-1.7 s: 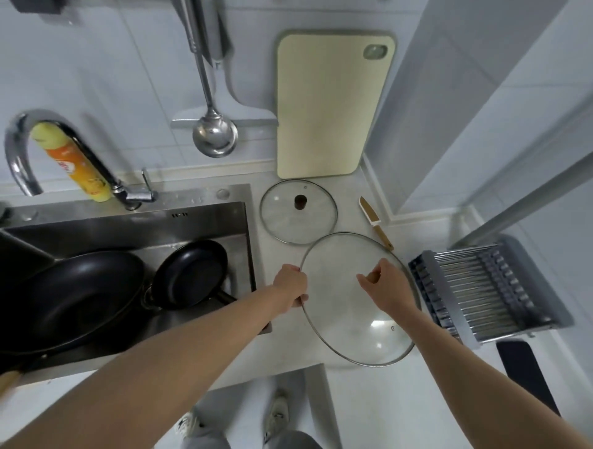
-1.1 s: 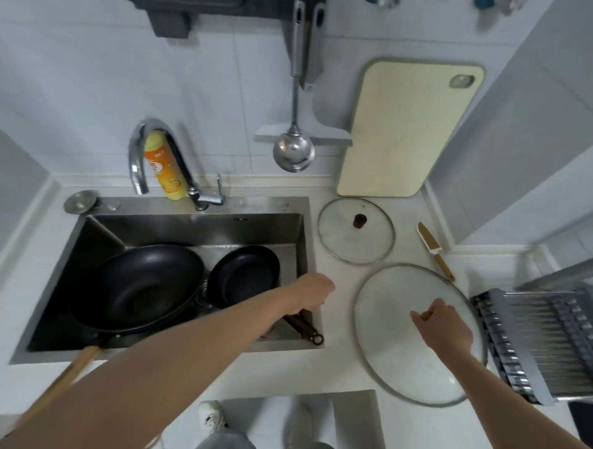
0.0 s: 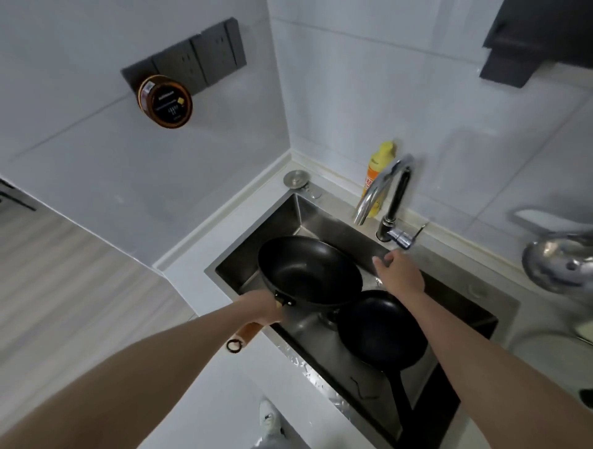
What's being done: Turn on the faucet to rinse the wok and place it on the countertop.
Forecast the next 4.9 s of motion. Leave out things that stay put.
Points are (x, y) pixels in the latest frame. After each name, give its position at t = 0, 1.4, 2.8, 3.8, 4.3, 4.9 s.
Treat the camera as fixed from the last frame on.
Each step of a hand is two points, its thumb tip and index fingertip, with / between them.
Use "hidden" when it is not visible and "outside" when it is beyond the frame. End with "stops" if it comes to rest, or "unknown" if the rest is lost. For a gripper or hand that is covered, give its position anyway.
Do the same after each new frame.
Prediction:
black wok with wooden handle: (309, 272) (310, 272) (310, 279) (328, 272) (312, 292) (312, 268)
left hand: (279, 314)/(270, 315) (311, 315)/(312, 317) (262, 338)/(262, 337) (235, 396)/(237, 391) (241, 394)/(238, 391) (247, 392)/(259, 380)
right hand: (376, 258)/(387, 261) (324, 302)/(316, 320) (261, 307)/(256, 312) (235, 334)/(229, 347) (242, 348)/(237, 356) (236, 336)/(239, 353)

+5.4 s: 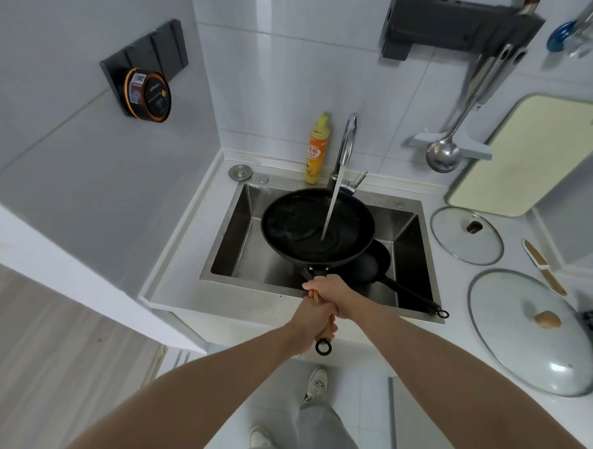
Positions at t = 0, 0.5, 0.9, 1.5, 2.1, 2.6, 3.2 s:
black wok with wooden handle: (318, 228) (314, 227) (322, 232) (319, 236) (322, 228) (332, 242) (329, 216)
left hand: (333, 315)/(334, 311) (332, 304)/(329, 300) (337, 315)/(339, 312) (337, 306)/(339, 305) (345, 311)/(343, 308) (352, 283)/(352, 279) (339, 255)/(341, 258)
right hand: (306, 286)/(313, 292) (299, 282)/(308, 287) (308, 288)/(315, 294) (307, 285)/(312, 289) (311, 287)/(322, 296) (325, 268)/(328, 271) (313, 241)/(318, 257)

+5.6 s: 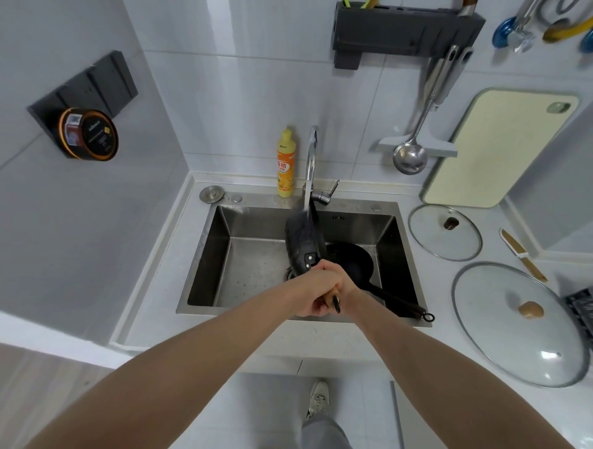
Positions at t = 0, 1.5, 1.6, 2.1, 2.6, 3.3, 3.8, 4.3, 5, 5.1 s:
black wok with wooden handle: (305, 236) (298, 250) (296, 258) (292, 233) (292, 253) (284, 249) (305, 249) (353, 236) (370, 219) (369, 220)
left hand: (331, 286)/(335, 287) (322, 324)/(323, 318) (324, 325)/(325, 319) (320, 331)/(322, 323) (317, 329)/(322, 324) (314, 325)/(315, 321) (331, 325)/(326, 316) (355, 323)/(353, 326) (381, 323)/(381, 323) (387, 323)/(389, 327)
right hand: (313, 271)/(312, 282) (290, 304)/(298, 308) (291, 309)/(299, 310) (285, 309)/(293, 308) (291, 312)/(297, 309) (283, 307)/(287, 311) (300, 302)/(302, 307) (341, 296)/(338, 294) (362, 282)/(360, 289) (365, 286)/(363, 290)

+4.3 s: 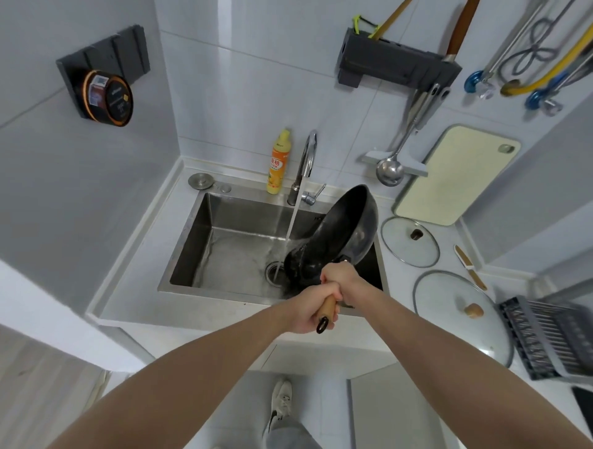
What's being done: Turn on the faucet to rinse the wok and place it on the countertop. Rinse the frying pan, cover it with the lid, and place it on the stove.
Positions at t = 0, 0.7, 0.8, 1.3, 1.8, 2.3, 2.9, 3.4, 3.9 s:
black wok with wooden handle: (339, 231) (355, 218) (355, 219) (370, 253) (531, 404) outside outside outside outside
left hand: (342, 300)/(340, 303) (365, 300)/(364, 301) (369, 301)/(370, 304) (397, 365)/(395, 366) outside outside outside outside (419, 353)/(417, 354)
right hand: (328, 280)/(326, 278) (347, 269)/(346, 274) (349, 273)/(347, 276) (363, 318)/(365, 321) outside outside outside outside (446, 368)/(449, 382)

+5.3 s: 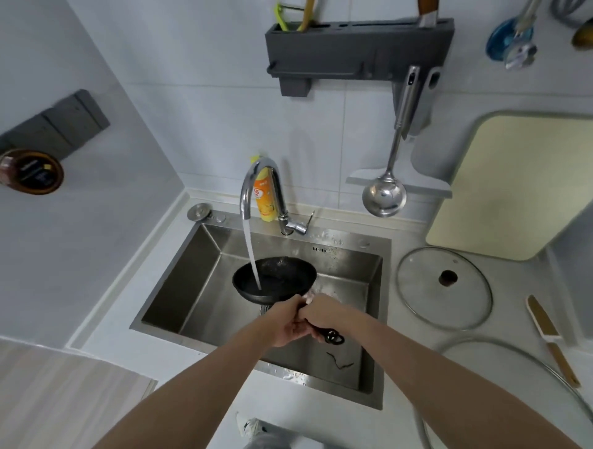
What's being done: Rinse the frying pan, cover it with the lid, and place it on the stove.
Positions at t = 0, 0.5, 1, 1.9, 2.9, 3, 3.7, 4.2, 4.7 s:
small black frying pan: (274, 280) (250, 249) (244, 257) (240, 264) (247, 267) (248, 269) (259, 278) (245, 263) (248, 277)
left hand: (307, 302)/(311, 310) (287, 286)/(292, 292) (287, 285)/(287, 294) (288, 301)/(284, 302) (288, 290)/(290, 292) (287, 292)/(289, 294) (292, 297)/(296, 304) (286, 299)/(291, 299) (286, 299)/(292, 304)
right hand: (305, 316)/(309, 329) (278, 305)/(289, 312) (280, 313)/(284, 313) (275, 323)/(283, 331) (285, 303)/(290, 287) (282, 308)/(288, 294) (292, 318)/(292, 322) (284, 320)/(288, 315) (280, 324)/(294, 330)

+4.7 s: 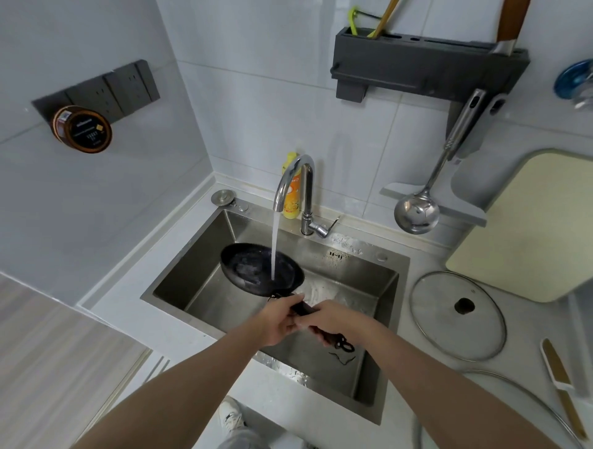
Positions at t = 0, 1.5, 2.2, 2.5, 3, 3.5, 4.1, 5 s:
small black frying pan: (262, 269) (271, 273) (276, 260) (266, 247) (273, 270) (259, 250) (273, 270) (277, 264)
left hand: (304, 297)/(308, 303) (317, 305)/(317, 314) (312, 301)/(317, 298) (312, 300)/(311, 292) (314, 297)/(315, 298) (310, 294)/(306, 291) (313, 291)/(317, 293) (313, 291)/(315, 291)
right hand: (297, 321)/(309, 329) (308, 321)/(316, 334) (310, 313)/(310, 311) (307, 314)/(318, 315) (312, 305)/(327, 319) (305, 309)/(316, 318) (313, 295)/(325, 316) (332, 234)/(330, 223)

